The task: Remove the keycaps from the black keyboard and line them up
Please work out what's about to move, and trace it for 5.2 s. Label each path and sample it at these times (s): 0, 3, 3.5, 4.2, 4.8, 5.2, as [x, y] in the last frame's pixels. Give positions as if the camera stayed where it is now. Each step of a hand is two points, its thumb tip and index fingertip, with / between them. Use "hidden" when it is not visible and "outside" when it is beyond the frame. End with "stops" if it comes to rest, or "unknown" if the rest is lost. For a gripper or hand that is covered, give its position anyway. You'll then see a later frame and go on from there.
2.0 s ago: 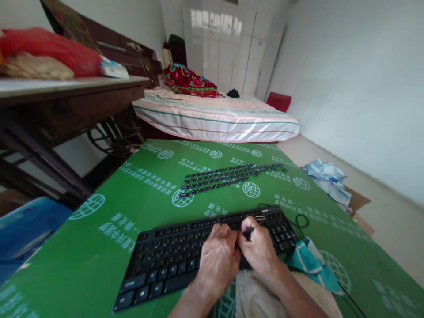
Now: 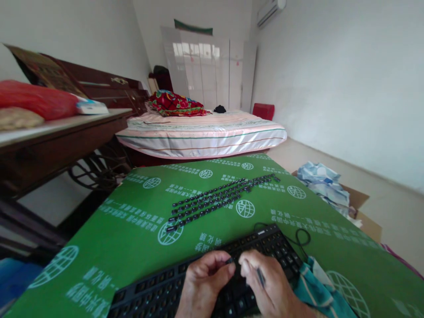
keycap puller with black handle: [260, 276] [246, 189] [255, 185] [288, 228] [330, 280] outside
black keycap: [233, 261] [247, 194] hidden hidden hidden hidden
right hand: [247, 269]/[238, 275] [244, 198]/[245, 198] [248, 186]/[250, 194] [272, 224]/[276, 238] [306, 268]/[305, 281] [311, 306]/outside

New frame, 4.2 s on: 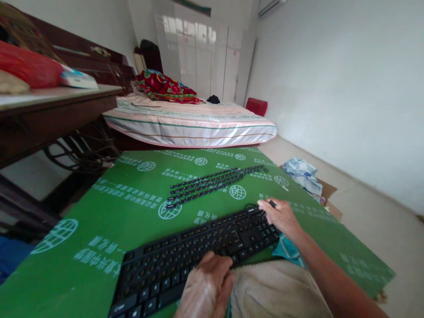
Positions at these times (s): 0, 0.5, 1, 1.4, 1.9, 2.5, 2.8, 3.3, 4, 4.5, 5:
keycap puller with black handle: [272, 204] [300, 237] [302, 266] [289, 267] [290, 266] [298, 237] [296, 225] [300, 219] [278, 219] stops
left hand: [227, 275]/[232, 281] [244, 292]/[249, 301] [234, 268]/[240, 258] [232, 263]/[239, 250] [235, 260]/[239, 248] [244, 262]/[248, 252] [260, 256]/[262, 249] [258, 251]/[266, 243] stops
right hand: [260, 201]/[262, 212] [284, 230]/[282, 240] [285, 253]/[289, 272] [273, 256]/[278, 275] [273, 258]/[279, 274] [282, 232]/[289, 247] [279, 219]/[286, 233] [286, 211]/[292, 225] [266, 215]/[273, 227] stops

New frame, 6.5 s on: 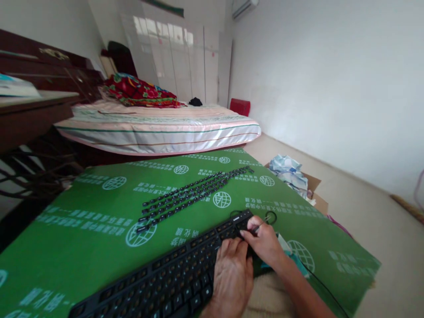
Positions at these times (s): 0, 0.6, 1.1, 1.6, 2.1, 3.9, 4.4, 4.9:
keycap puller with black handle: [255, 231] [259, 230] [262, 230] [272, 224] [277, 232] [244, 174] stops
black keycap: hidden hidden [248, 230] [250, 233] [258, 229] [241, 178] stops
left hand: [244, 259]/[251, 249] [241, 241]/[248, 238] [243, 239]/[248, 238] [246, 241]/[250, 238] [241, 233]/[243, 229] unknown
right hand: [244, 231]/[250, 234] [248, 232]/[249, 231] [251, 230]/[255, 232] [257, 223]/[263, 226] [264, 220]/[260, 231] [239, 181]/[242, 180] stops

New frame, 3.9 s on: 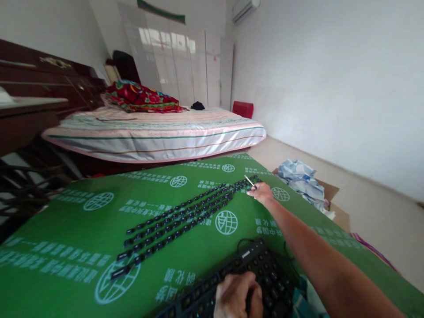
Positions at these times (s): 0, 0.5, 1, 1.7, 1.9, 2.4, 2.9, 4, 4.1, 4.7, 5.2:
keycap puller with black handle: [252, 185] [251, 185] [253, 186] [295, 227] [302, 260] [287, 266] [278, 265] [284, 270] [285, 271] [292, 271] [295, 278]
right hand: [248, 194]/[251, 192] [247, 193]/[250, 192] [248, 193]/[251, 191] [284, 217]/[280, 230] [282, 263]/[289, 278] [276, 273]/[281, 285] [271, 276]/[273, 282] [273, 267]/[272, 264] [273, 267]/[273, 266] [275, 266]/[283, 272] [274, 269]/[286, 284]

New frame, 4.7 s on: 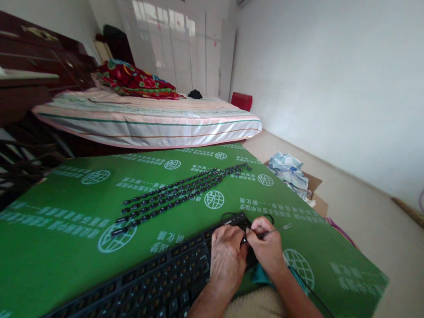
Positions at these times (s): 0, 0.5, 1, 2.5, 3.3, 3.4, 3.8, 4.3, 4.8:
keycap puller with black handle: [260, 235] [261, 239] [272, 239] [245, 244] [248, 242] [249, 242] [250, 243] [259, 226] [248, 178]
black keycap: [243, 239] [241, 239] [250, 235] [237, 232] [239, 232] [240, 231] [240, 232] [249, 216] [246, 179]
left hand: [241, 243]/[247, 243] [240, 241]/[246, 245] [239, 240]/[242, 233] [232, 239]/[238, 228] [231, 241]/[237, 228] [231, 241]/[237, 228] [232, 240]/[238, 229] [233, 237]/[238, 229] [234, 238]/[240, 235]
right hand: [248, 232]/[254, 235] [246, 232]/[254, 243] [257, 230]/[256, 241] [246, 240]/[238, 230] [244, 239]/[239, 232] [244, 239]/[240, 232] [245, 239]/[241, 232] [252, 222]/[248, 215] [247, 183]/[246, 181]

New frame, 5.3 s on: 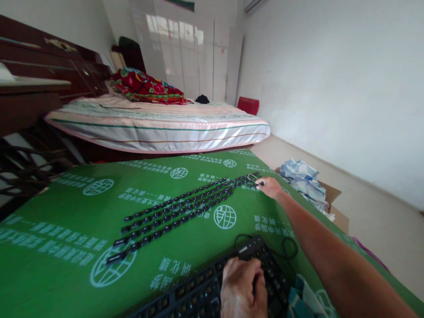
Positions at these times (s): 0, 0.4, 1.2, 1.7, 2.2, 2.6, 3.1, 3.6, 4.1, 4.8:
keycap puller with black handle: [259, 182] [258, 182] [258, 181] [259, 181] [289, 209] [286, 248] [283, 256] [282, 253] [281, 251] [280, 259]
left hand: [254, 275]/[264, 271] [255, 276]/[264, 272] [255, 278]/[264, 274] [255, 277]/[265, 275] [252, 270]/[262, 262] [252, 268]/[261, 258] [252, 269]/[262, 259] [254, 271]/[264, 261] [255, 271]/[265, 262] [263, 279]/[269, 267]
right hand: [258, 188]/[255, 185] [257, 187]/[255, 182] [256, 187]/[255, 185] [256, 185]/[256, 185] [280, 196]/[282, 211] [268, 241]/[283, 265] [264, 249]/[281, 274] [264, 253]/[280, 270] [261, 250]/[281, 269] [263, 254]/[273, 271]

